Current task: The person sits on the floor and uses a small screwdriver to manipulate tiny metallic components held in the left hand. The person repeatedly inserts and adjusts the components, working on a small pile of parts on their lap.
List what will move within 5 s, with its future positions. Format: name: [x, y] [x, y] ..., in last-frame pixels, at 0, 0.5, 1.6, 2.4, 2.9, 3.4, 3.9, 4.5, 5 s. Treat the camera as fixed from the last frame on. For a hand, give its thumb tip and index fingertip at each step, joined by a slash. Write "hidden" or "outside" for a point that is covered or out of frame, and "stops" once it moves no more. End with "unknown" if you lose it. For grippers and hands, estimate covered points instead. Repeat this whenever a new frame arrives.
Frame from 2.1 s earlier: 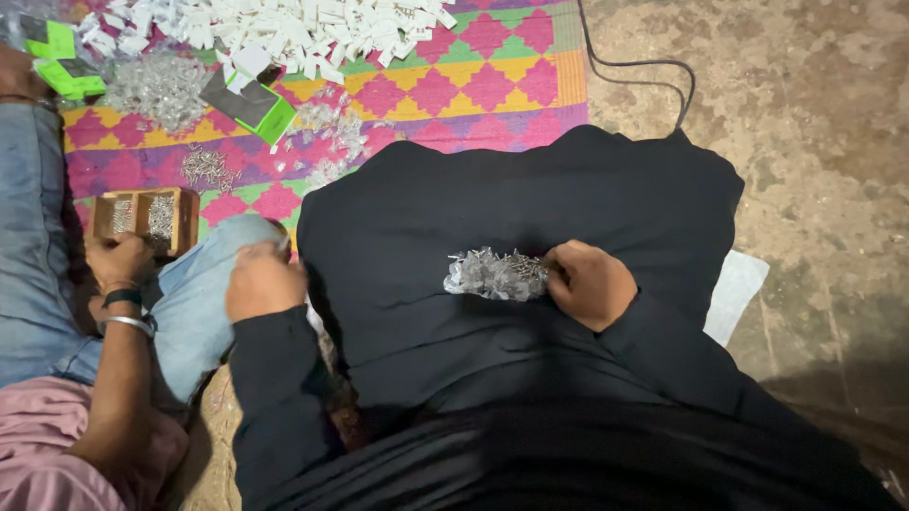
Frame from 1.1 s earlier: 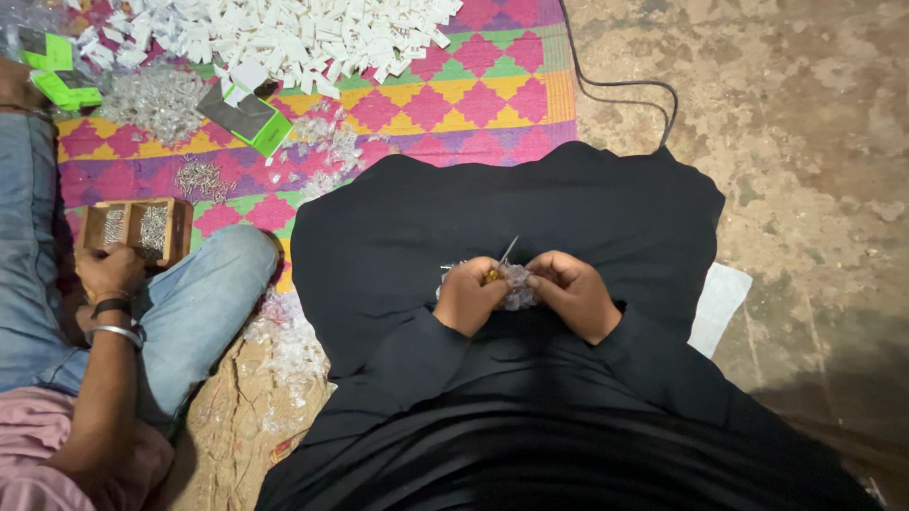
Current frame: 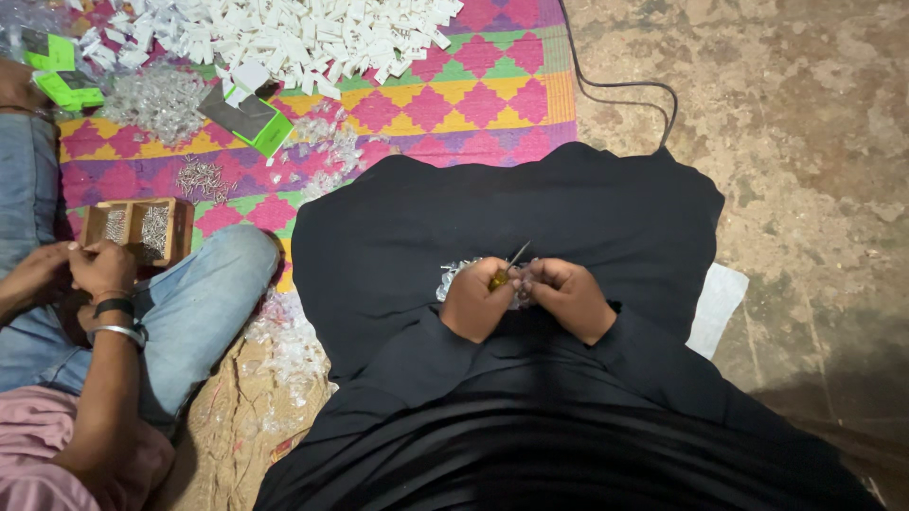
small yellow-handled screwdriver: [508, 265] [525, 274] hidden [485, 255] [514, 279] [556, 317] [503, 272] [508, 273] [478, 258]
small clear plastic component: [520, 278] [544, 262] hidden [524, 292] [521, 290] [520, 282] [519, 275] [516, 285] hidden
left hand: [516, 279]/[518, 277] [517, 289]/[520, 280] [510, 285]/[510, 280] [493, 276]/[490, 269] [514, 291]/[506, 293] [545, 334]/[537, 331] [507, 289]/[506, 288] [506, 287]/[505, 279] [474, 274]/[468, 269]
right hand: [528, 284]/[519, 279] [550, 260]/[543, 264] [526, 278]/[522, 281] [519, 299]/[520, 305] [522, 299]/[517, 298] [531, 288]/[531, 285] [534, 280]/[527, 273] [527, 286]/[517, 278] [536, 288]/[527, 277]

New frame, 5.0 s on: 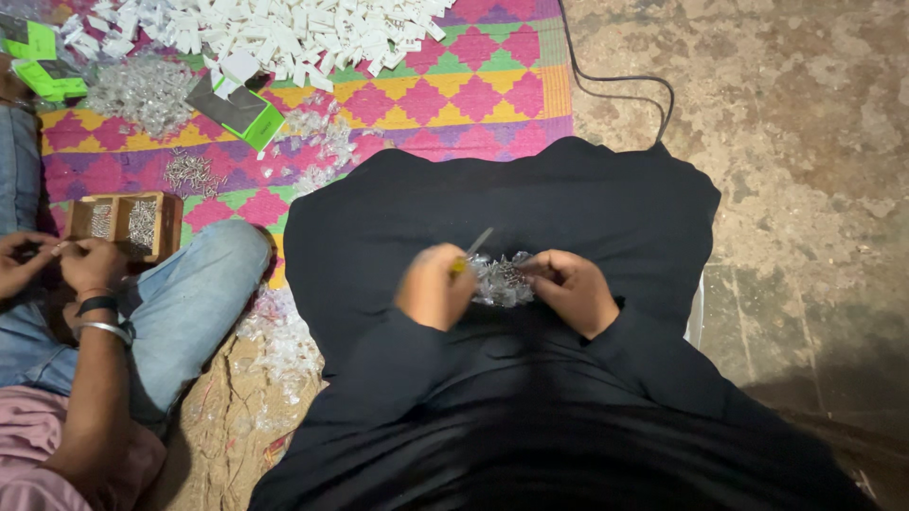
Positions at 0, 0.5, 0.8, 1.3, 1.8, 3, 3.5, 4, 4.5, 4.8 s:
small yellow-handled screwdriver: [472, 250] [315, 251] [494, 251] [510, 243] [502, 245] [531, 261] [529, 258] [526, 256] [478, 226] [498, 247]
small clear plastic component: hidden hidden hidden hidden [526, 262] [545, 247] [535, 250] [525, 254] [523, 269] [522, 278]
left hand: [468, 267]/[462, 261] [312, 275]/[300, 269] [492, 267]/[490, 269] [518, 257]/[513, 255] [516, 264]/[514, 263] [518, 276]/[527, 264] [516, 276]/[520, 268] [513, 268]/[507, 258] [473, 243]/[474, 238] [506, 273]/[500, 255]
right hand: [529, 280]/[520, 269] [543, 286]/[539, 269] [566, 253]/[567, 233] [559, 259]/[557, 246] [539, 265]/[531, 272] [554, 248]/[544, 254] [533, 262]/[528, 259] [527, 261]/[527, 273] [513, 315]/[514, 317] [518, 291]/[511, 289]

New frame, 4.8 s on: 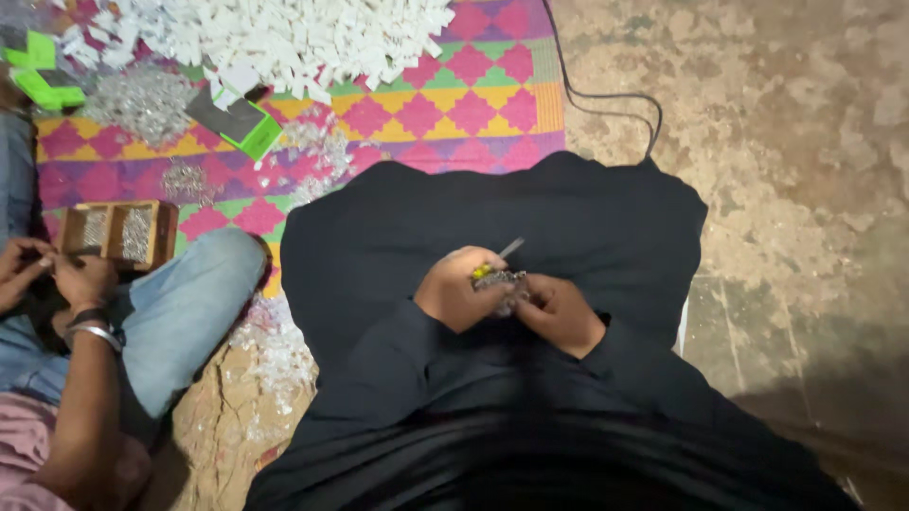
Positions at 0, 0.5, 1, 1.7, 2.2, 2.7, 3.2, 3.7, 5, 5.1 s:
small yellow-handled screwdriver: [496, 258] [506, 269] [513, 274] [502, 271] [498, 265] [498, 263] [385, 255] [497, 245] [490, 258] [487, 257]
left hand: [503, 284]/[497, 266] [511, 286]/[512, 283] [515, 285]/[507, 283] [503, 285]/[504, 280] [500, 281]/[497, 278] [500, 272]/[497, 271] [377, 274]/[370, 274] [497, 265]/[495, 266] [484, 273]/[481, 274] [492, 277]/[494, 277]
right hand: [515, 302]/[508, 299] [521, 296]/[518, 291] [522, 290]/[516, 293] [521, 306]/[527, 307] [529, 292]/[525, 287] [520, 299]/[520, 298] [537, 276]/[535, 276] [542, 273]/[539, 269] [535, 280]/[530, 278] [527, 286]/[520, 277]

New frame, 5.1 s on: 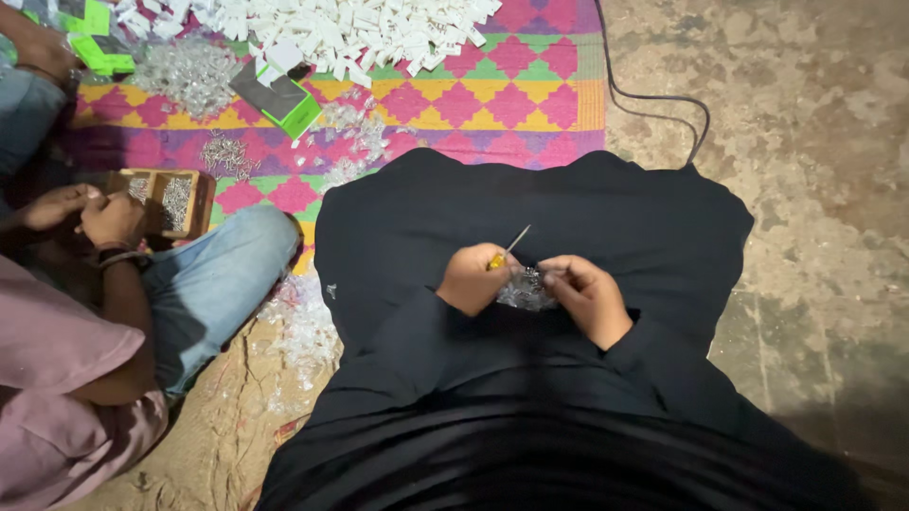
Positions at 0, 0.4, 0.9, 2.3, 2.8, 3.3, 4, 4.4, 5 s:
small yellow-handled screwdriver: [508, 248] [518, 258] [514, 260] [529, 276] [538, 286] [522, 264] [533, 264] [531, 261] [541, 250]
small clear plastic component: hidden [529, 279] [529, 279] [538, 278] [543, 273] [547, 268] [546, 261] [546, 257] [545, 248]
left hand: [513, 268]/[515, 269] [528, 274]/[529, 274] [523, 275]/[522, 272] [534, 287]/[526, 285] [538, 286]/[534, 279] [524, 277]/[517, 269] [516, 278]/[522, 273] [527, 270]/[521, 269] [529, 256]/[518, 262]
right hand: [548, 280]/[541, 270] [538, 285]/[530, 280] [536, 284]/[533, 285] [540, 281]/[533, 285] [542, 272]/[537, 281] [548, 273]/[537, 273] [551, 257]/[548, 255] [537, 264]/[534, 243] [548, 248]/[545, 259]

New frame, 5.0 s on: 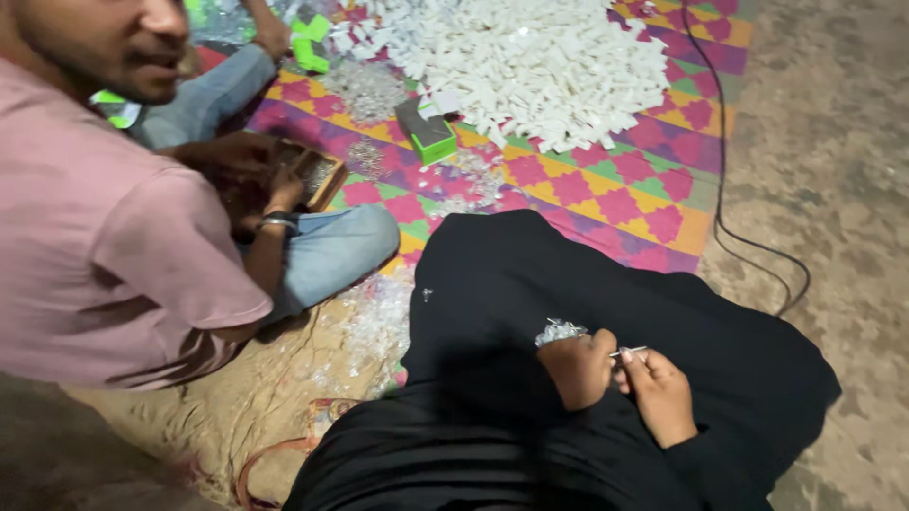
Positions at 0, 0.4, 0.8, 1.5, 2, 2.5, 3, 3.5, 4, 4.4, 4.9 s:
small yellow-handled screwdriver: [626, 351] [596, 315] [618, 350] [626, 381] [610, 333] [615, 339] [613, 355] [594, 366] [602, 361] [593, 350] [437, 253]
left hand: [612, 352]/[601, 353] [589, 332]/[590, 323] [617, 365]/[607, 355] [633, 402]/[629, 392] [607, 357]/[607, 348] [614, 355]/[614, 350] [613, 370]/[596, 362] [593, 374]/[581, 370] [590, 370]/[589, 366] [591, 359]/[589, 354] [425, 266]/[421, 257]
right hand: [626, 354]/[618, 363] [600, 396]/[601, 397] [620, 366]/[616, 368] [621, 380]/[623, 360] [633, 358]/[629, 350] [627, 360]/[624, 355] [615, 364]/[608, 364] [600, 373]/[595, 369] [600, 378]/[595, 364] [604, 376]/[600, 361] [623, 381]/[616, 365]

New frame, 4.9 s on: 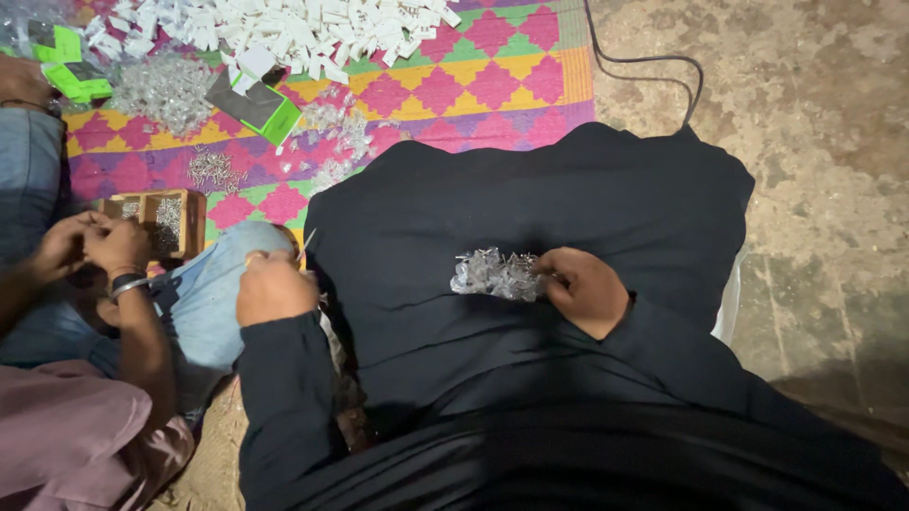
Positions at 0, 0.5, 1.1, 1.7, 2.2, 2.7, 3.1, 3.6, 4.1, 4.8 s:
small yellow-handled screwdriver: [305, 244] [496, 253] [502, 252] [507, 258] [507, 253] [534, 273] [523, 261] [527, 256] [531, 250] [480, 214]
small clear plastic component: hidden hidden [522, 273] [524, 265] [525, 269] [537, 256] [546, 246] [541, 246] [536, 246] hidden
left hand: [299, 266]/[290, 257] [475, 261]/[467, 258] [515, 270]/[517, 270] [520, 272]/[520, 268] [520, 274]/[517, 269] [522, 284]/[516, 276] [515, 275]/[519, 257] [513, 273]/[519, 269] [523, 264]/[512, 263] [480, 229]/[475, 226]
right hand: [551, 279]/[538, 265] [551, 279]/[541, 268] [537, 274]/[525, 263] [539, 263]/[532, 266] [535, 267]/[529, 271] [533, 280]/[529, 281] [555, 244]/[546, 249] [544, 251]/[545, 247] [539, 247]/[536, 260] [530, 284]/[533, 290]

